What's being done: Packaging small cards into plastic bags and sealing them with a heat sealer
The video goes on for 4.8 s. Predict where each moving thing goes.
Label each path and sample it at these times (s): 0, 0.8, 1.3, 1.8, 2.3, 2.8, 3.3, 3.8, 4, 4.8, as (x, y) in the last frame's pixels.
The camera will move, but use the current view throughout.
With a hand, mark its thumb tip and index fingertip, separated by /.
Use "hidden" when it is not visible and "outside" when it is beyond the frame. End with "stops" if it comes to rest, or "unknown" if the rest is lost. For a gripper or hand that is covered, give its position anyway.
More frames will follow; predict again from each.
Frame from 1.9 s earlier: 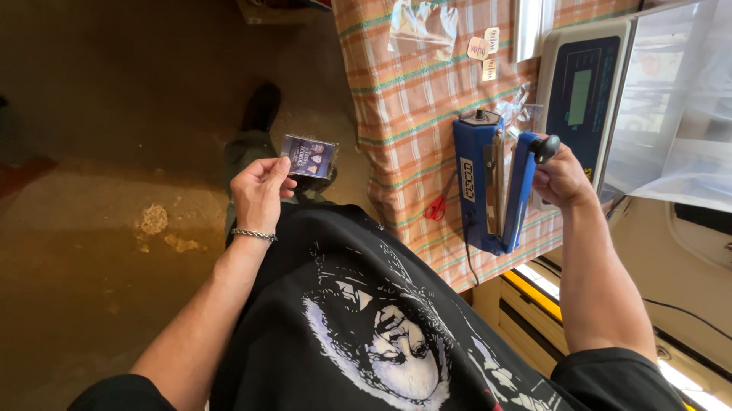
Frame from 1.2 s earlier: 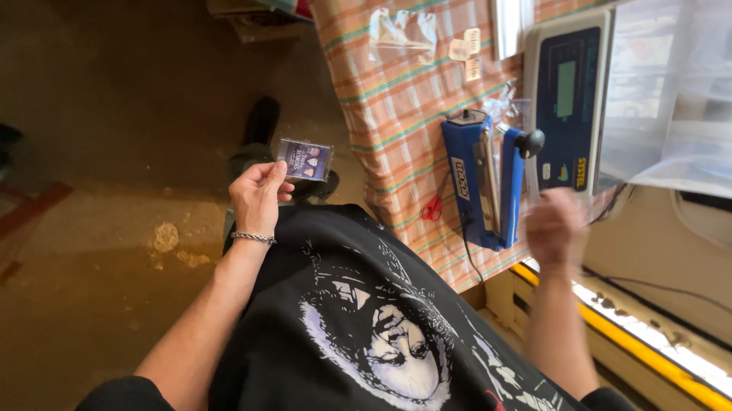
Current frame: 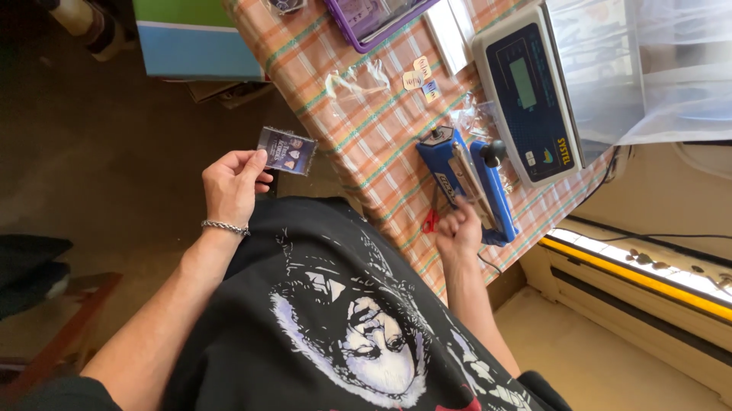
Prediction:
dark purple card in clear sleeve: (287, 152) (292, 93) outside outside stops
small clear plastic bag: (358, 87) (358, 87) (358, 87) (358, 87) (358, 87) (358, 87) (326, 91) (396, 138) (413, 135) (434, 166)
left hand: (263, 152)/(263, 156) (274, 108)/(271, 104) outside (272, 37)/outside (302, 26)/outside (296, 22)/outside (313, 109)/(336, 113) (393, 129)/(395, 129) (332, 18)/(344, 11) outside
right hand: (457, 198)/(464, 210) (535, 180)/(533, 186) (448, 261)/(444, 267) (401, 254)/(394, 263) (355, 239)/(341, 256) (349, 239)/(338, 246) (356, 200)/(347, 206) (397, 151)/(399, 142) (422, 141)/(416, 144) (435, 174)/(431, 172)

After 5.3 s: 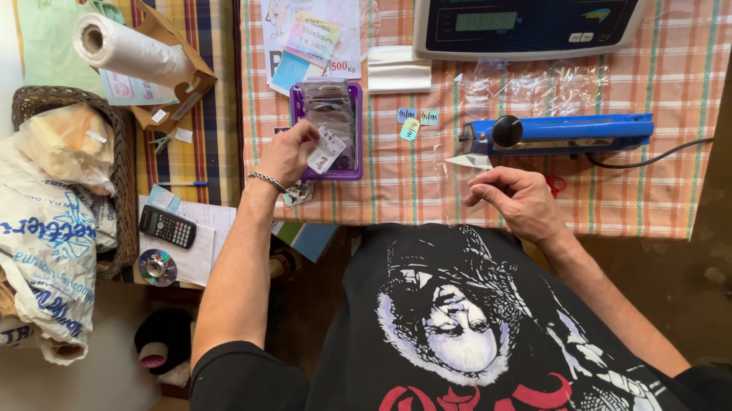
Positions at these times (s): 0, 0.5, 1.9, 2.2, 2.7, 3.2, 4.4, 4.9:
small clear plastic bag: (467, 180) (467, 182) (474, 168) (469, 169) (468, 159) (459, 169) (486, 144) (475, 162)
small white card with reddish print: (325, 150) (331, 156) (384, 214) (387, 214) (416, 198) (453, 196) (473, 157) (470, 168)
left hand: (315, 145)/(319, 139) (313, 164)/(329, 138) (386, 202)/(380, 196) (389, 202)/(385, 198) (412, 187)/(411, 184) (441, 190)/(438, 195) (484, 128)/(493, 125) (470, 146)/(458, 159)
right hand: (472, 187)/(466, 185) (473, 188)/(468, 186) (476, 183)/(472, 179) (481, 181)/(473, 177) (473, 177)/(466, 172) (478, 168)/(479, 166) (481, 184)/(483, 183) (495, 164)/(496, 166)

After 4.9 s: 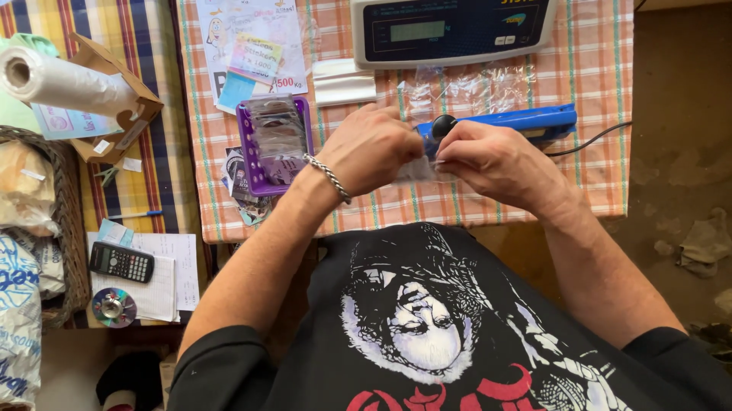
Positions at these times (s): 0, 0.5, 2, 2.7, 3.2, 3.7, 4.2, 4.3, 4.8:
small clear plastic bag: (421, 163) (416, 172) (420, 152) (425, 158) (456, 189) (448, 224) (415, 231) (412, 234) (415, 238)
small white card with reddish print: (416, 169) (415, 182) (413, 156) (419, 162) (447, 189) (434, 224) (407, 231) (404, 232) (406, 240)
left hand: (414, 149)/(405, 161) (411, 168)/(412, 172) (402, 165)/(404, 168) (406, 154)/(405, 155) (434, 189)/(429, 188) (424, 229)/(419, 232) (400, 236)/(398, 240) (396, 237)/(395, 242) (400, 245)/(401, 249)
right hand: (438, 163)/(439, 165) (439, 172)/(444, 171) (429, 175)/(439, 127) (439, 170)/(451, 117) (461, 190)/(464, 173) (458, 209)/(459, 189) (438, 196)/(435, 176) (433, 194)/(429, 174) (497, 179)/(490, 164)

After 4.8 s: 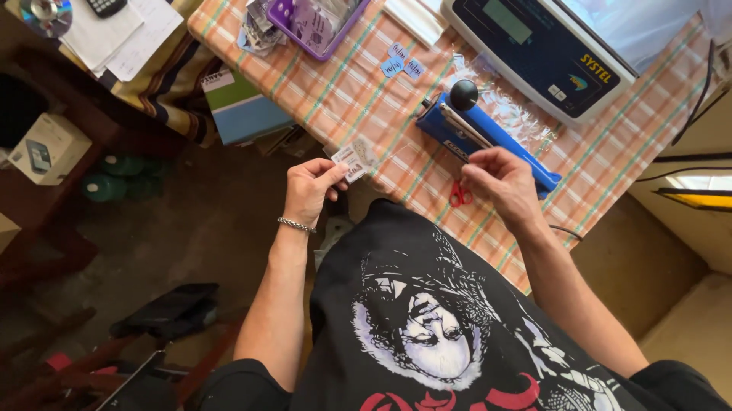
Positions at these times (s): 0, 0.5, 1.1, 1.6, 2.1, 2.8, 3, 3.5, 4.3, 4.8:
small clear plastic bag: (365, 156) (363, 140) (355, 125) (355, 125) (355, 125) (355, 125) (355, 125) (355, 125) (355, 129) (373, 141)
small white card with reddish print: (355, 161) (355, 141) (349, 129) (349, 129) (349, 129) (349, 129) (349, 129) (349, 129) (349, 131) (364, 147)
white card with black lettering: hidden hidden hidden outside (338, 25) (376, 102) (413, 138) (390, 144) (423, 155) (423, 155)
white card with black lettering: hidden hidden hidden outside (345, 66) (354, 87) (323, 18) (301, 18) stops
left hand: (346, 165)/(343, 170) (344, 139)/(345, 141) (310, 42)/(319, 23) outside (335, 40)/(339, 33) (343, 67)/(348, 64) outside (344, 132)/(359, 106) (349, 125)/(344, 121) (392, 89)/(380, 77)
right hand: (464, 170)/(469, 157) (431, 195)/(435, 186) (384, 190)/(389, 185) (391, 185)/(398, 180) (342, 77)/(347, 67) (371, 141)/(375, 136) (407, 171)/(409, 167) (392, 175)/(393, 175) (390, 173)/(395, 173) (374, 146)/(377, 150)

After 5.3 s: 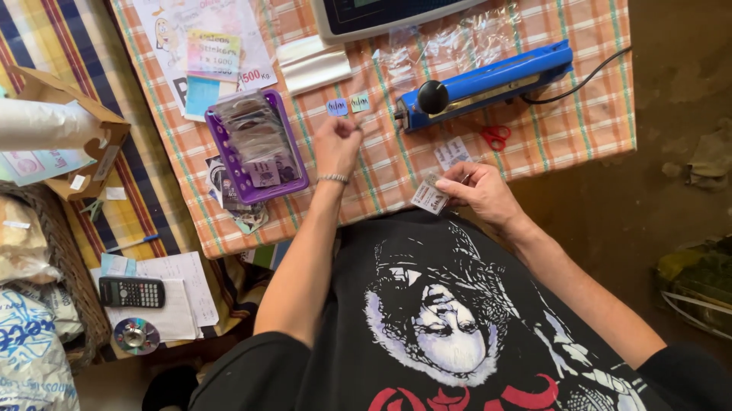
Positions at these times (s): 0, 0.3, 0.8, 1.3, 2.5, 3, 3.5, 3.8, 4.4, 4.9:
small clear plastic bag: (441, 183) (438, 181) (443, 182) (448, 175) (448, 175) (467, 173) (484, 168) (484, 168) (485, 159) (482, 156)
small white card with reddish print: (431, 195) (428, 195) (435, 194) (439, 190) (439, 191) (459, 193) (474, 191) (474, 192) (471, 185) (466, 185)
small holographic sticker: (353, 127) (375, 160) (364, 166) (377, 159) (377, 165) (360, 154) stops
small holographic sticker: (337, 107) (337, 107) (337, 107) (337, 107) (337, 107) (337, 107) (337, 107) (340, 113) (391, 140) (470, 183)
left hand: (360, 134)/(356, 132) (384, 171)/(378, 158) (355, 170)/(351, 163) (366, 162)/(361, 154) (366, 159)/(371, 153) (329, 92)/(336, 86) (319, 112)/(327, 108) (319, 114)/(325, 107) (387, 146)/(382, 137) (455, 178)/(453, 178)
right hand: (435, 186)/(438, 182) (431, 185)/(434, 182) (437, 187)/(440, 183) (443, 182)/(446, 176) (441, 183)/(442, 178) (466, 183)/(469, 185) (485, 182)/(487, 184) (486, 184)/(489, 185) (481, 175)/(483, 172) (473, 171)/(476, 167)

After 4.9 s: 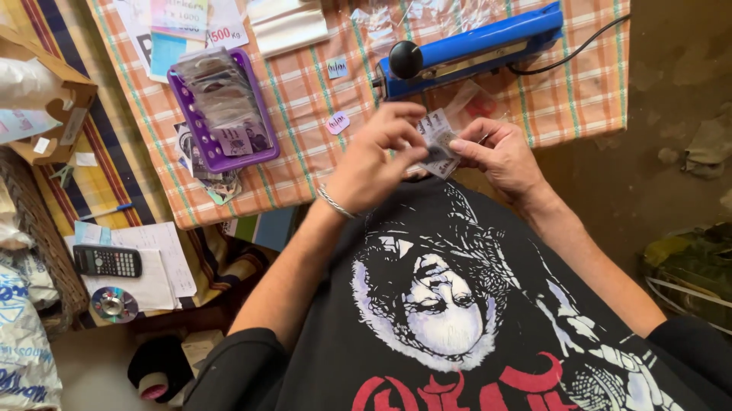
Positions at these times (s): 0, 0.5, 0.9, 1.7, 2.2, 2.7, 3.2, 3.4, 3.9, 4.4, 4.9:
small clear plastic bag: (457, 128) (452, 132) (445, 128) (439, 123) (441, 117) (434, 114) (430, 110) (426, 112) (421, 114) (422, 124) (423, 117)
small white card with reddish print: (441, 160) (439, 162) (435, 155) (432, 150) (431, 142) (425, 141) (430, 128) (430, 130) (421, 131) (417, 147) (411, 143)
small holographic sticker: (435, 153) (436, 157) (405, 112) (420, 109) (400, 117) (411, 92) (413, 113) (403, 92) (420, 98) (438, 90) (444, 85)
left hand: (425, 150)/(424, 149) (426, 155)/(422, 154) (398, 121)/(401, 119) (410, 110)/(410, 106) (395, 114)/(390, 104) (401, 97)/(400, 100) (403, 121)/(401, 110) (392, 92)/(388, 96) (407, 100)/(400, 103) (424, 91)/(409, 86) (428, 113)/(397, 69)
right hand: (450, 144)/(454, 140) (454, 128)/(464, 111) (444, 128)/(457, 107) (438, 120)/(451, 103) (442, 118)/(454, 99) (434, 118)/(447, 101) (448, 90)/(448, 83) (445, 93)/(445, 87) (438, 96)/(440, 85) (422, 119)/(419, 77) (422, 101)/(430, 92)

